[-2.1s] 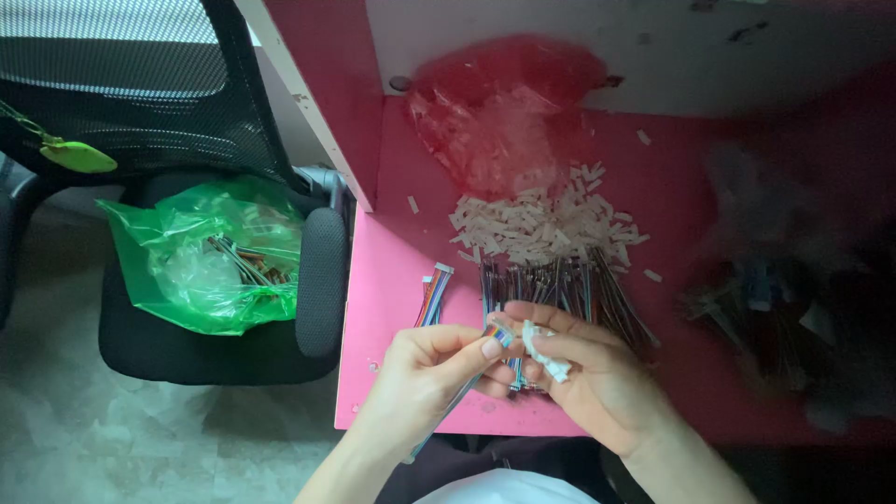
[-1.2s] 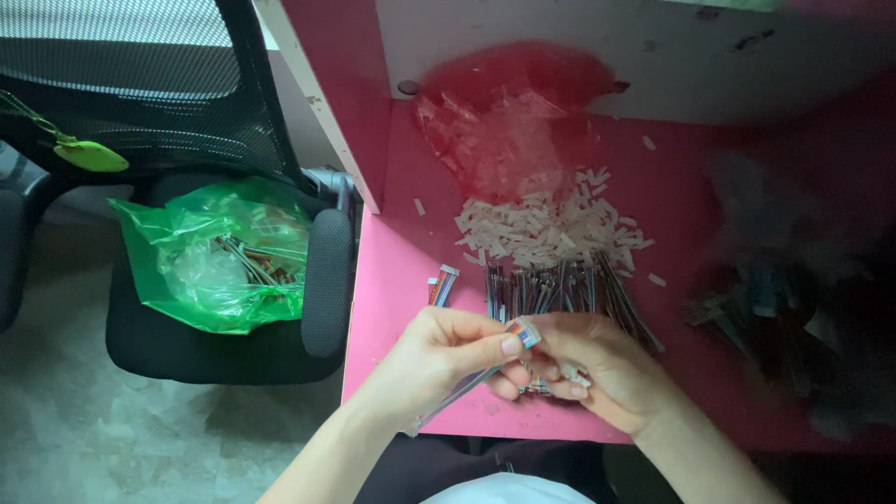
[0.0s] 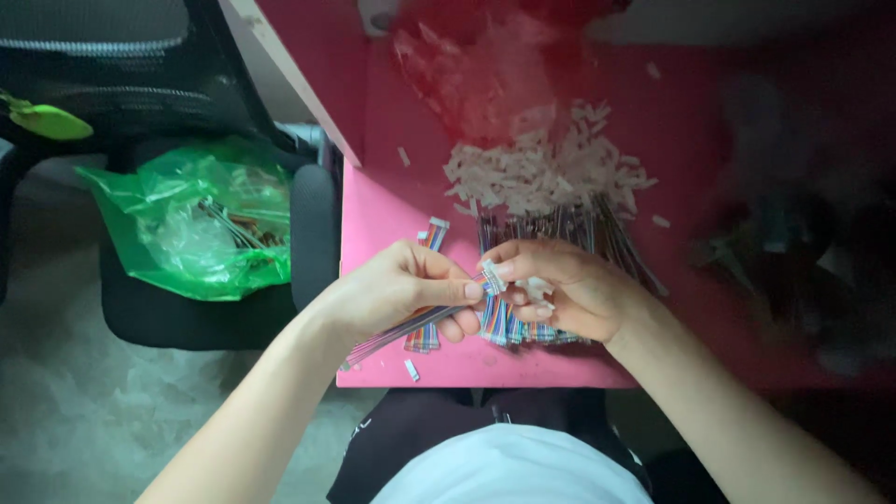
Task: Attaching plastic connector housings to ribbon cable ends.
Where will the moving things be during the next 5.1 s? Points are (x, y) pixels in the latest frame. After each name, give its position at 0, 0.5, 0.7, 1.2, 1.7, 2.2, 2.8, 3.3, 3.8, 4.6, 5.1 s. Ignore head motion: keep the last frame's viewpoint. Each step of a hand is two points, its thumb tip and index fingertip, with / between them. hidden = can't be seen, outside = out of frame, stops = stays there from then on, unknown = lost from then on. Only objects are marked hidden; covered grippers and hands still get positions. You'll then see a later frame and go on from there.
rainbow ribbon cable: (417, 322) (416, 330) (413, 332) (412, 335) (413, 335) (412, 335) (413, 337) (414, 341) (415, 343) (417, 337) (408, 334)
handful of white connector housings: (539, 293) (538, 304) (539, 305) (542, 310) (542, 310) (550, 318) (549, 312) hidden hidden (543, 295) (532, 298)
white connector housing: (493, 276) (491, 287) (492, 288) (490, 289) (490, 291) (489, 291) (488, 292) (489, 293) (488, 292) (484, 292) (478, 293)
left hand: (478, 289)/(478, 309) (476, 302)/(476, 320) (473, 303)/(476, 320) (471, 304)/(475, 321) (470, 304)/(476, 320) (472, 306)/(475, 323) (473, 310)/(477, 325) (474, 311)/(475, 330) (478, 312)/(479, 331) (473, 309)/(477, 331) (474, 309)/(465, 329)
right hand: (507, 268)/(491, 268) (505, 283)/(491, 285) (508, 286)/(491, 287) (506, 287)/(486, 285) (507, 290)/(491, 287) (506, 291)/(491, 286) (506, 292)/(490, 293) (507, 301)/(495, 299) (504, 304)/(494, 302) (497, 300)/(488, 297) (490, 301)/(483, 301)

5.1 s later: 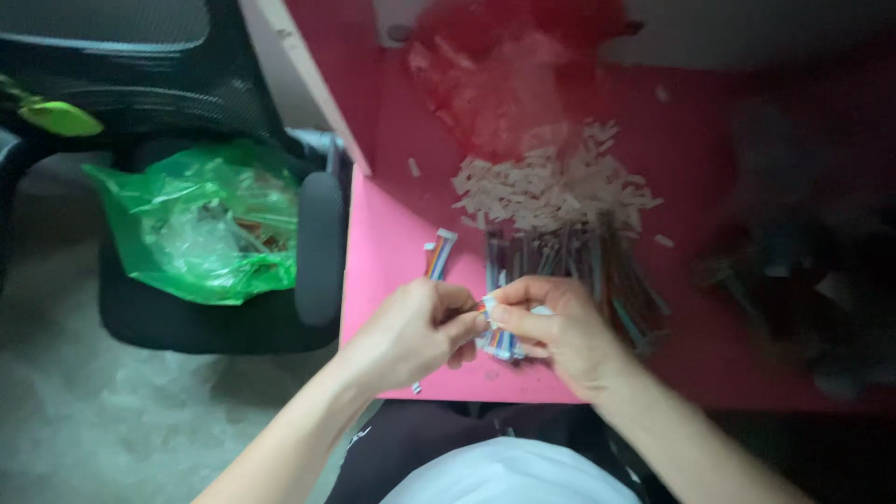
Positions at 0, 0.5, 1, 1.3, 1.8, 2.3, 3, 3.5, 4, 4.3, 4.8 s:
rainbow ribbon cable: (420, 344) (424, 315) (425, 309) (432, 315) (434, 319) (415, 299) (421, 290) stops
rainbow ribbon cable: hidden hidden hidden hidden hidden hidden (514, 281) (481, 242) (463, 287) (461, 350) (462, 356)
handful of white connector housings: (540, 311) (555, 329) (553, 329) (552, 331) (546, 333) hidden hidden hidden hidden (545, 306) hidden
white connector housing: (490, 305) (506, 293) (504, 293) (503, 296) (498, 296) (444, 252) stops
left hand: (484, 321)/(473, 340) (479, 330)/(471, 315) (479, 344)/(476, 326) (485, 336)/(473, 326) (486, 323)/(480, 315) (442, 277)/(431, 266) (516, 276)/(505, 305) (499, 266)/(504, 280) (461, 229)/(478, 239) (496, 298)/(504, 309) (497, 307)/(503, 314)
right hand: (498, 313)/(492, 312) (520, 292)/(510, 291) (519, 294)/(507, 296) (515, 296)/(501, 298) (508, 297)/(497, 303) (490, 353)/(510, 331) (520, 314)/(515, 328) (505, 310)/(512, 330) (490, 346)/(505, 369) (512, 254)/(532, 306) (504, 273)/(485, 291)

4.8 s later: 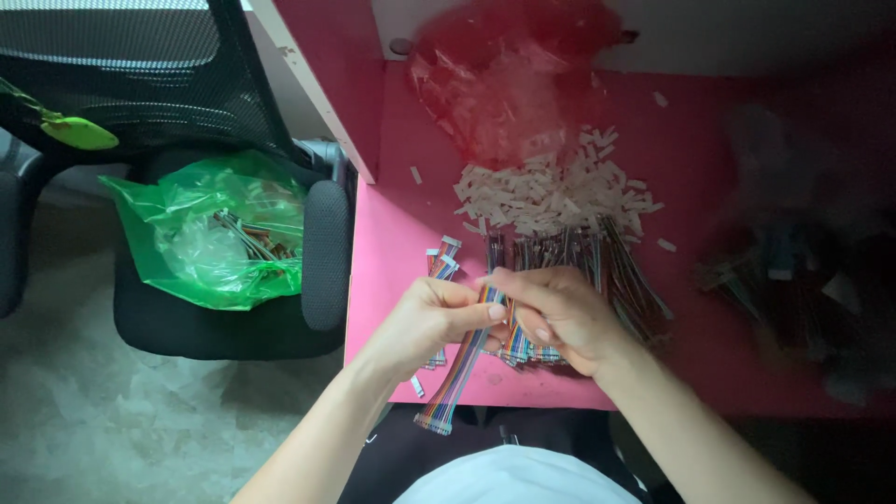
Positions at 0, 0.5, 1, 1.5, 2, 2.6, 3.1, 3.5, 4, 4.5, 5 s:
rainbow ribbon cable: (463, 360) (459, 361) (454, 357) (435, 353) (445, 358) (421, 350) (438, 369) (438, 347) (429, 354) (426, 355) (423, 359)
handful of white connector housings: hidden hidden hidden hidden hidden (546, 289) (518, 341) (515, 307) (528, 326) (532, 328) (538, 328)
white connector housing: hidden hidden hidden hidden hidden hidden (496, 316) (494, 284) (499, 314) stops
left hand: (497, 310)/(503, 317) (490, 296)/(503, 303) (486, 306)/(502, 312) (468, 300)/(482, 308) (481, 305)/(493, 314) (470, 295)/(483, 302) (489, 330)/(498, 339) (487, 296)/(499, 308) (482, 327)/(484, 342) stops
right hand: (503, 276)/(485, 295) (510, 269)/(489, 288) (503, 279)/(481, 298) (562, 320)/(526, 267) (683, 390)/(589, 276) (548, 275)/(522, 247) (506, 319)/(488, 308) (503, 286)/(488, 284) (510, 310)/(497, 307) (505, 309)/(488, 307) (509, 316)/(491, 314)

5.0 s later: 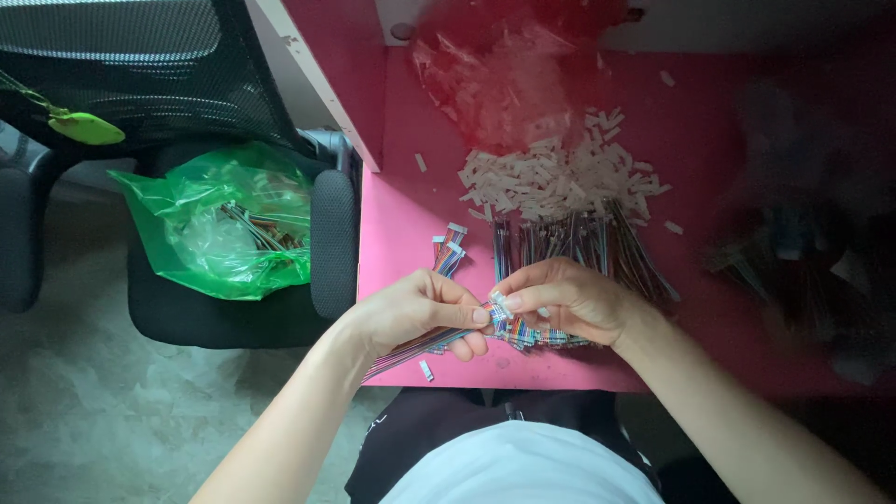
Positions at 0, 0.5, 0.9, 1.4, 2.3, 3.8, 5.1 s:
rainbow ribbon cable: (427, 342) (427, 342) (428, 343) (425, 347) (418, 294) (395, 267) (395, 267)
rainbow ribbon cable: hidden hidden hidden hidden hidden (503, 267) (478, 350)
handful of white connector housings: (542, 314) (541, 314) (533, 288) (530, 302) (566, 289) hidden hidden
white connector housing: (500, 302) (497, 301) (490, 298) (488, 311) (460, 254) (434, 229) (434, 229)
left hand: (484, 315)/(487, 330) (482, 313)/(486, 326) (484, 311)/(481, 328) (477, 319)/(480, 336) (458, 268)/(461, 268) (502, 309)/(523, 304) (511, 298)/(524, 299)
right hand: (513, 302)/(495, 300) (509, 301)/(493, 298) (496, 302)/(494, 301) (495, 318)/(493, 319) (540, 256)/(533, 262) (508, 329)/(516, 344) (525, 264)/(502, 280)

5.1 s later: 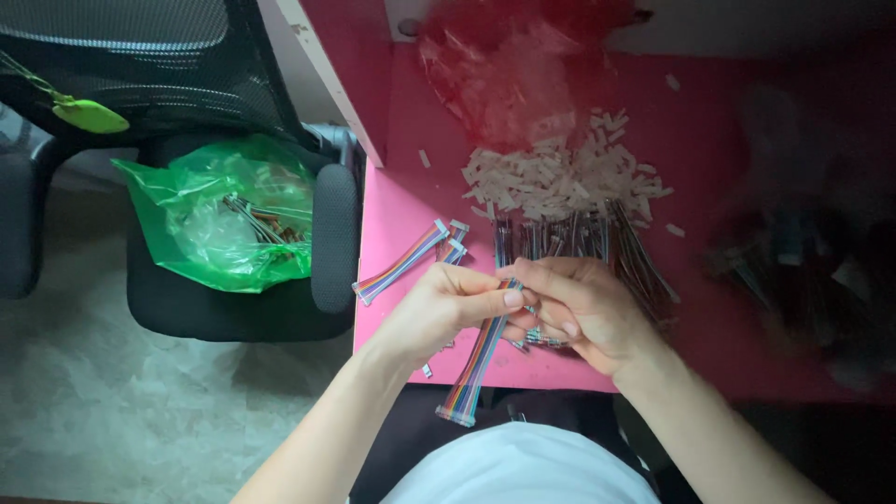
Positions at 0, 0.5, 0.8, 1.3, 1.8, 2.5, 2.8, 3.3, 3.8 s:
rainbow ribbon cable: (482, 350) (476, 343) (486, 347) (454, 341) (458, 357) (432, 358) stops
handful of white connector housings: hidden hidden hidden (546, 307) (547, 319) (549, 340) stops
white connector housing: hidden hidden hidden (529, 279) (511, 304) (510, 321) stops
left hand: (516, 299)/(529, 300) (513, 290)/(522, 297) (508, 283)/(527, 298) (492, 281)/(507, 286) (510, 322)/(525, 328) (491, 337)/(493, 348) stops
right hand: (530, 266)/(506, 281) (532, 262)/(506, 275) (523, 264)/(514, 272) (537, 282)/(513, 264) (523, 306)/(497, 301) (528, 320)/(505, 313) stops

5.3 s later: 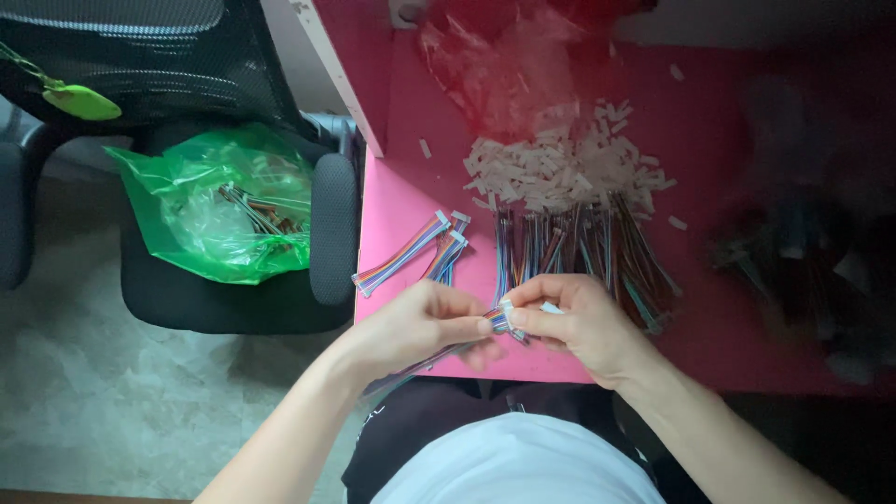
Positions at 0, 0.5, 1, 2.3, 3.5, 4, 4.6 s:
rainbow ribbon cable: (430, 360) (425, 366) (426, 371) (428, 366) (433, 313) (437, 308) (423, 319)
white connector housing: (507, 312) (505, 314) (506, 311) (497, 316) (513, 291) (513, 293) (501, 294)
left hand: (489, 328)/(495, 343) (487, 330)/(490, 344) (494, 329)/(488, 344) (487, 334)/(479, 355) (494, 306)/(478, 295) (486, 325)/(482, 310) (490, 318)/(489, 305)
right hand: (513, 317)/(505, 313) (514, 318)/(500, 313) (512, 320)/(503, 315) (501, 324)/(493, 318) (525, 289)/(516, 292) (524, 292)/(513, 292) (510, 299)/(502, 297)

